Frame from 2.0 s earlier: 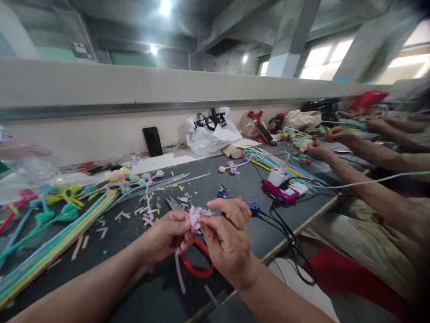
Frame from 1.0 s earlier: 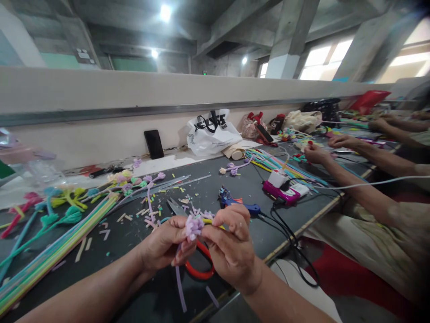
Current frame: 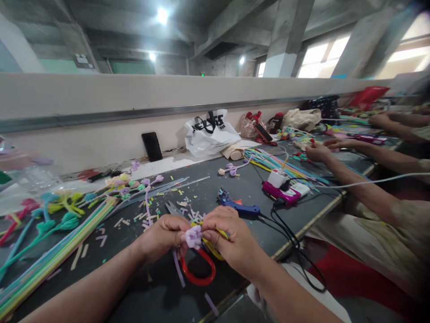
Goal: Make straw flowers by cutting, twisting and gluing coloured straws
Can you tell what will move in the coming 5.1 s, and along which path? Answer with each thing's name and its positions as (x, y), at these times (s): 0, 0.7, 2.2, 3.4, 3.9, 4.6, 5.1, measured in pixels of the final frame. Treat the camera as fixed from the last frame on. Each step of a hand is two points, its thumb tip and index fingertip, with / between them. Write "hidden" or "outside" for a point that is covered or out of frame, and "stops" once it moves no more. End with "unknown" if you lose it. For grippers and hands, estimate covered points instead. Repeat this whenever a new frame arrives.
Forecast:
lilac pipe-cleaner flower with stem: (193, 238) (202, 245) (198, 257) (198, 246) (197, 247) (197, 267) (194, 218)
left hand: (189, 236)/(190, 243) (198, 244)/(199, 250) (197, 257)/(189, 271) (195, 247)/(197, 252) (194, 247)/(196, 255) (192, 267)/(190, 278) (193, 223)/(193, 223)
right hand: (199, 232)/(200, 236) (211, 241)/(210, 250) (208, 246)/(205, 253) (205, 239)/(204, 242) (208, 240)/(205, 245) (208, 252)/(203, 262) (209, 212)/(203, 211)

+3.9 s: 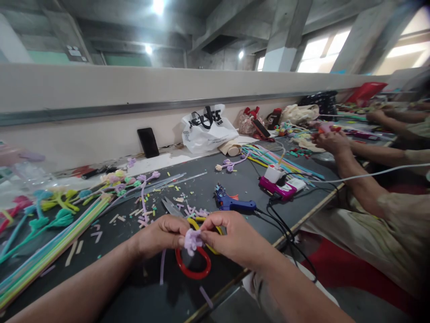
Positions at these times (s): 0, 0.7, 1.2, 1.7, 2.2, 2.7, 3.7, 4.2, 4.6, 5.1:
lilac pipe-cleaner flower with stem: (193, 241) (192, 261) (190, 213) (190, 203) (195, 203) (198, 200) (190, 207) (193, 207) stops
left hand: (190, 241)/(192, 250) (187, 261)/(186, 272) (189, 218)/(189, 218) (190, 209)/(184, 212) (190, 213)/(192, 213) (189, 212)/(182, 216) (187, 208)/(183, 210) (185, 210)/(179, 214) (183, 217)/(187, 211) (182, 218)/(183, 221)
right hand: (203, 235)/(200, 239) (204, 246)/(198, 256) (205, 207)/(199, 206) (187, 220)/(179, 210) (189, 212)/(183, 206) (194, 211)/(190, 212) (190, 213)/(192, 232) (195, 215)/(196, 231) (196, 218)/(199, 236) (196, 219)/(199, 240)

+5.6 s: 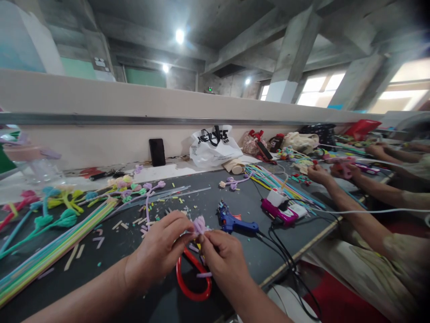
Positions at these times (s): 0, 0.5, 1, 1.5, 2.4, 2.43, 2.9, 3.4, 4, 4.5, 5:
lilac pipe-cleaner flower with stem: (200, 226) (199, 227) (200, 227) (202, 226) (187, 208) (184, 205) (191, 211) (199, 221) (208, 236) (205, 235) (204, 239)
left hand: (190, 234)/(195, 235) (190, 233)/(195, 240) (191, 234)/(196, 236) (191, 230)/(193, 226) (188, 215)/(197, 224) (186, 213)/(195, 221) (189, 217)/(198, 228) (196, 228)/(206, 240) (206, 240)/(204, 258) (207, 242)/(203, 254) (205, 237)/(206, 255)
right hand: (202, 237)/(205, 259) (202, 239)/(206, 260) (203, 238)/(205, 259) (205, 236)/(203, 255) (196, 239)/(188, 247) (200, 240)/(192, 247) unknown

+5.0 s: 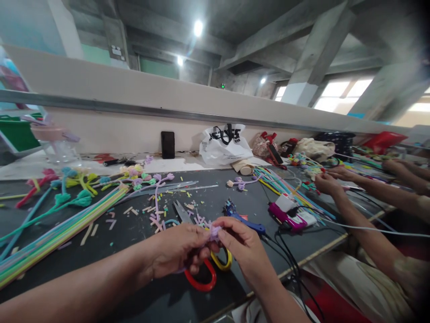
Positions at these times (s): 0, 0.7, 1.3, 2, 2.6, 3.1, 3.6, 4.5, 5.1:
lilac pipe-cleaner flower with stem: (214, 234) (211, 234) (212, 233) (212, 227) (210, 223) stops
left hand: (216, 232)/(216, 250) (210, 239)/(216, 244) (211, 234)/(211, 246) (211, 230)/(211, 244) (209, 226)/(200, 242) (205, 227)/(196, 244) (202, 227)/(197, 242) (200, 228)/(198, 239) (195, 234)/(198, 233)
right hand: (219, 231)/(213, 227) (234, 235)/(227, 223) (224, 246)/(219, 240) (223, 234)/(219, 236) (225, 229)/(219, 227) (218, 232)/(215, 230) (218, 227)/(215, 228) (215, 230)/(214, 231) (218, 225)/(215, 226)

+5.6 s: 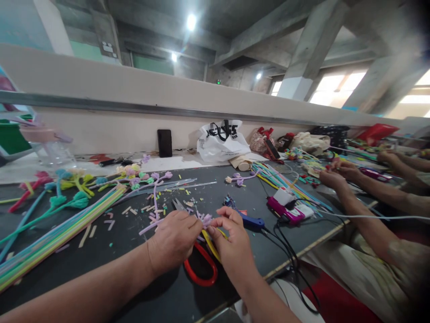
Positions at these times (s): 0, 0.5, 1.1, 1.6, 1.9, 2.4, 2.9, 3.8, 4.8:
lilac pipe-cleaner flower with stem: (206, 221) (207, 227) (205, 235) (206, 244) (205, 243) (204, 252) (209, 221) (206, 220) (205, 215)
left hand: (196, 232)/(198, 234) (205, 229)/(200, 241) (207, 238)/(200, 248) (206, 246)/(200, 259) (203, 244)/(201, 255) (201, 250)/(197, 266) (204, 224)/(198, 236) (201, 226)/(194, 239) (201, 221)/(191, 236)
right hand: (210, 226)/(208, 228) (229, 216)/(224, 216) (213, 234)/(212, 237) (213, 244)/(216, 248) (214, 243)/(216, 246) (212, 245)/(209, 245) (223, 225)/(219, 223) (210, 227)/(210, 229) (212, 222)/(210, 222)

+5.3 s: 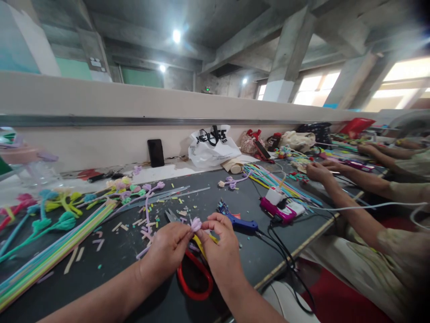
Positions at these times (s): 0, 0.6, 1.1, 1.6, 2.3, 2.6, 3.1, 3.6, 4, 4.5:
right hand: (201, 229)/(200, 228) (201, 229)/(200, 229) (200, 229)/(199, 232) (201, 228)/(199, 229) (203, 231)/(200, 231) (201, 230)/(199, 230) (222, 228)/(214, 227) (208, 235)/(204, 232) (205, 232)/(204, 232) (205, 233)/(203, 231)

